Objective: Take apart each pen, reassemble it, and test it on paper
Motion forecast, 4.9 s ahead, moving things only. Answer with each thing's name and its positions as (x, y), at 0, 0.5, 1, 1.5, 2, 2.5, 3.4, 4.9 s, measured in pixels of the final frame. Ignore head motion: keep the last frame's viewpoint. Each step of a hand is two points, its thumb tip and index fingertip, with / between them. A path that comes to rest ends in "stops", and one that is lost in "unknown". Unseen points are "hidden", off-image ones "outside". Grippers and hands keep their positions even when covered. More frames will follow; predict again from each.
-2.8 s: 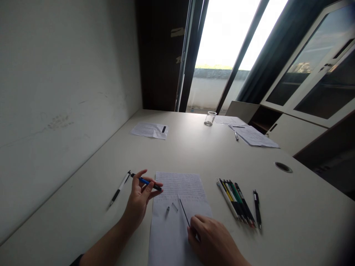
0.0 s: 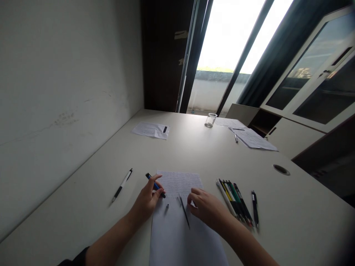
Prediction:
black pen grip sleeve: (163, 194) (163, 195) (163, 195) (167, 197) (172, 199) (201, 201) (193, 205) (191, 201)
right hand: (192, 205)/(188, 205) (194, 204)/(191, 205) (193, 207)/(191, 206) (189, 203)/(189, 202) (179, 205)/(179, 211) (205, 207)/(211, 214) (198, 206)/(203, 212) (192, 205)/(197, 204)

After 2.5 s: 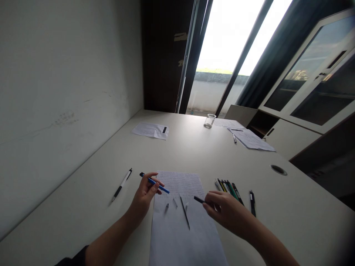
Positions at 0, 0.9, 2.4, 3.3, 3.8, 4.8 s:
blue pen barrel: (155, 183) (154, 183) (155, 183) (180, 180) (202, 199) (200, 208)
black pen grip sleeve: (200, 200) (192, 205) (190, 200) stops
left hand: (157, 184)/(157, 176) (157, 184)/(157, 176) (157, 183)/(158, 176) (157, 185)/(156, 172) (155, 189)/(163, 185) (157, 191)/(163, 184)
right hand: (204, 206)/(210, 213) (197, 205)/(202, 210) (191, 204)/(196, 203) (187, 194)/(193, 202) (209, 213)/(215, 225) (214, 216)/(223, 232)

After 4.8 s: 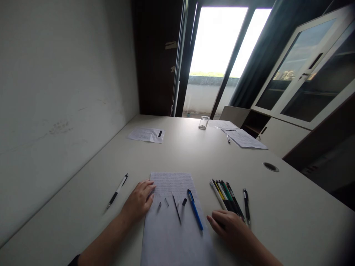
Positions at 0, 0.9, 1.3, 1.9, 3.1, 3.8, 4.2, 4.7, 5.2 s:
blue pen barrel: (195, 209) (195, 209) (195, 209) (195, 208) (180, 213) (169, 203) (168, 201) stops
left hand: (152, 195)/(158, 187) (152, 189)/(157, 182) (150, 189)/(154, 184) (149, 192)/(155, 184) (168, 218)/(174, 204) (163, 206)/(167, 205) (162, 203)/(166, 202) stops
right hand: (208, 217)/(217, 232) (205, 216)/(213, 230) (201, 215)/(207, 225) (198, 220)/(204, 227) (197, 220)/(195, 217) (191, 202)/(187, 195) (191, 201)/(187, 198) (196, 204)/(193, 202) (195, 205)/(193, 202)

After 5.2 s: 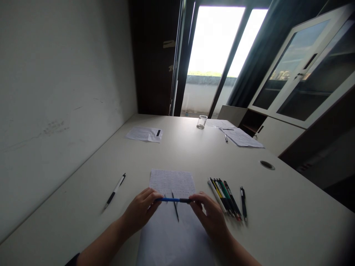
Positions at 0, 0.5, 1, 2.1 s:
black pen grip sleeve: (185, 200) (182, 201) (176, 204) (171, 195)
left hand: (160, 202)/(163, 200) (160, 203)/(165, 201) (161, 207)/(171, 201) (158, 200)/(167, 194)
right hand: (193, 204)/(191, 201) (191, 205)/(189, 202) (186, 207)/(182, 202) (182, 194)/(178, 190)

